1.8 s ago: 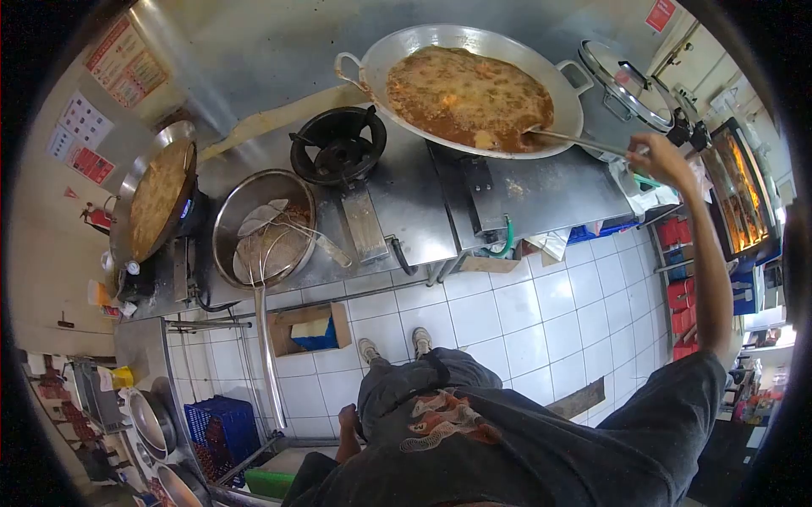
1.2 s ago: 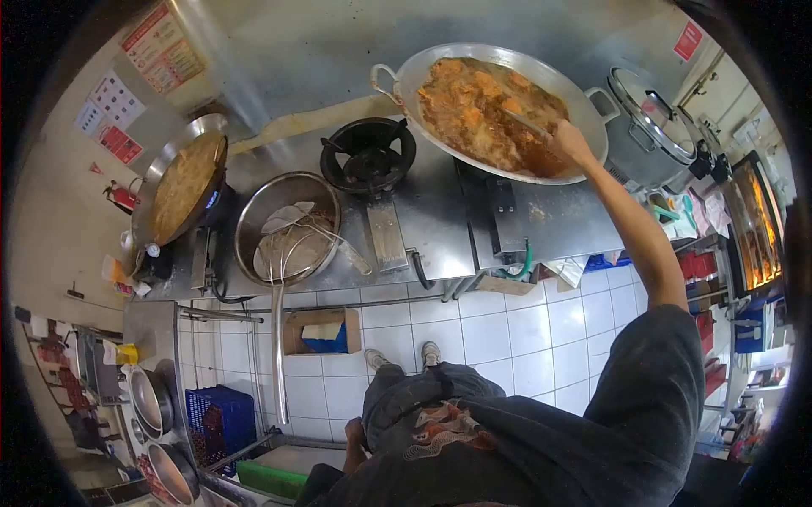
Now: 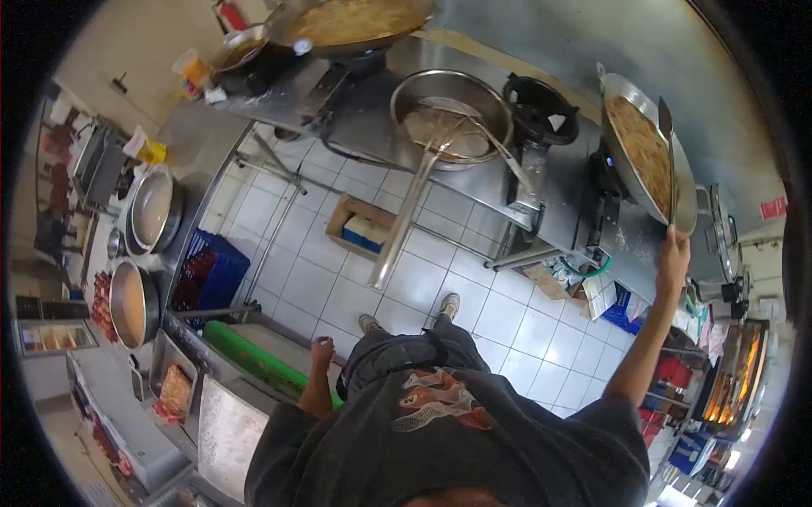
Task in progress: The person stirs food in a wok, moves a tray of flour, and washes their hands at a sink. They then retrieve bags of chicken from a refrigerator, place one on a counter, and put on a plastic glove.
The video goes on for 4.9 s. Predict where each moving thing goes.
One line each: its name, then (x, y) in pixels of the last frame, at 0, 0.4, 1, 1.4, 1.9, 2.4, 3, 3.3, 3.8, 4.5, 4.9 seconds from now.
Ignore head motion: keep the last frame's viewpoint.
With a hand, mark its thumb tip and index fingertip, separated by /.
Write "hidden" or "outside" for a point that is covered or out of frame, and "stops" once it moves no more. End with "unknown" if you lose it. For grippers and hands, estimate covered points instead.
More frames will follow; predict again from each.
long metal spatula: (671, 167) (498, 165) (491, 160) hidden hidden hidden hidden hidden hidden hidden hidden
flour-covered plastic glove: hidden hidden (260, 421) (260, 421) (262, 420) (265, 412) (248, 441) outside outside (433, 506) (429, 490)
left hand: (332, 338)/(330, 337) (319, 325)/(316, 324) (249, 362)/(241, 358) (271, 443)/(262, 440) (250, 451)/(251, 451) (253, 436)/(251, 437) (234, 490)/(235, 490) outside outside (467, 453)/(478, 448) (534, 386)/(539, 384)
right hand: (671, 227)/(668, 234) (538, 190)/(536, 195) (494, 157)/(499, 162) (214, 258)/(214, 251) (239, 419)/(240, 420) (245, 423)/(245, 422) (195, 417)/(194, 415) (213, 380)/(212, 375) (296, 388)/(294, 380) (360, 315)/(354, 315) (362, 383)/(353, 364)

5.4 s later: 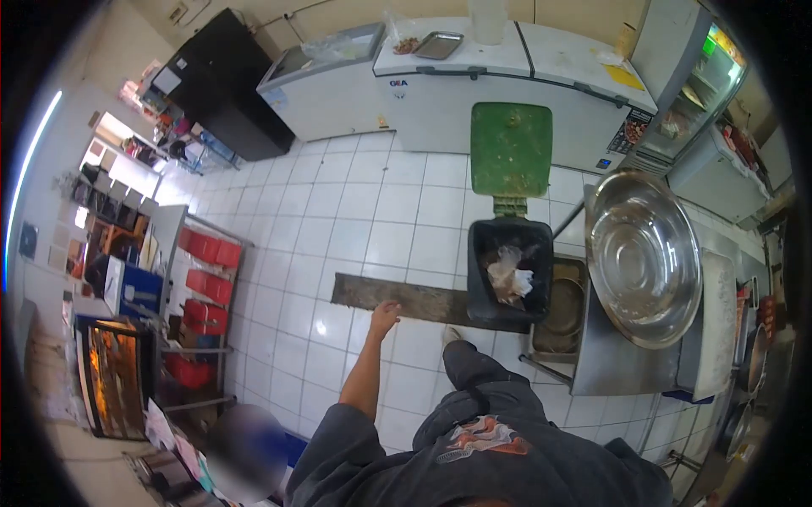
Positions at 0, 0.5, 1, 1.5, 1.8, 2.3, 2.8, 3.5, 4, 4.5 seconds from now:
clear plastic glove: hidden hidden hidden hidden hidden hidden (611, 46) (590, 42) (576, 39) (578, 40)
left hand: (400, 309)/(394, 304) (323, 287)/(323, 291) (367, 108)/(366, 108) (523, 29)/(528, 27) (540, 17)/(540, 17) (597, 48)/(595, 44) (605, 45)/(603, 45) (577, 34)/(578, 37) (575, 37)/(576, 41) (579, 42)/(577, 41)
right hand: (546, 414)/(553, 413) (470, 228)/(481, 217) (473, 25)/(486, 21) (555, 43)/(553, 45) (569, 61)/(568, 66) (615, 82)/(618, 86) (624, 69)/(625, 72) (603, 47)/(602, 50) (584, 37)/(591, 45) (580, 41)/(589, 49)

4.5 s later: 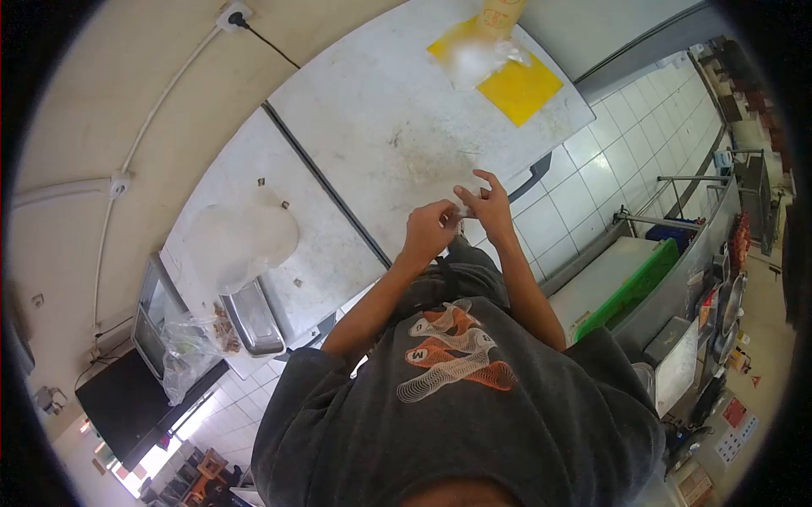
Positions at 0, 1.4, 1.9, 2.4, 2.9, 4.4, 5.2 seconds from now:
clear plastic glove: (447, 180) (494, 176) (509, 191) (542, 192) (533, 172) (549, 133) hidden
left hand: (462, 216)/(452, 206) (499, 220)/(501, 214) (517, 229)/(519, 224) (504, 204)/(493, 197) (530, 221)/(534, 215) (564, 176)/(575, 169) (590, 176)/(599, 138)
right hand: (458, 195)/(476, 173) (513, 181)/(491, 166) (534, 177)/(505, 160) (573, 189)/(546, 161) (561, 165)/(538, 138) (567, 118)/(544, 96) (693, 152)/(694, 93)

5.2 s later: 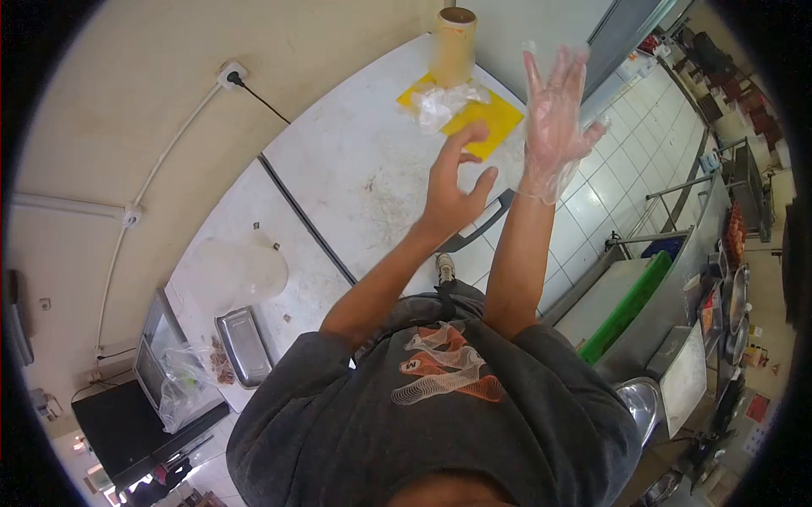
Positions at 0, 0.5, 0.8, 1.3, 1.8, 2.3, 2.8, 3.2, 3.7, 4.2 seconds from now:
clear plastic glove: hidden hidden hidden hidden hidden hidden hidden hidden (456, 83) (465, 107)
left hand: (501, 172)/(496, 134) (537, 164)/(539, 129) (529, 140)/(532, 136) (513, 185)/(491, 160) (477, 195)/(483, 184) (501, 230)/(513, 214) (545, 196)/(555, 184) (475, 95)/(471, 83) (459, 91)/(458, 86) (439, 95)/(440, 101)
right hand: (614, 125)/(593, 66) (591, 103)/(613, 57) (562, 109)/(610, 66) (608, 114)/(617, 54) (656, 141)/(659, 60) (646, 143)/(617, 54) (590, 99)/(560, 76) (589, 121)/(581, 107) (561, 108)/(545, 105) (491, 109)/(478, 114)

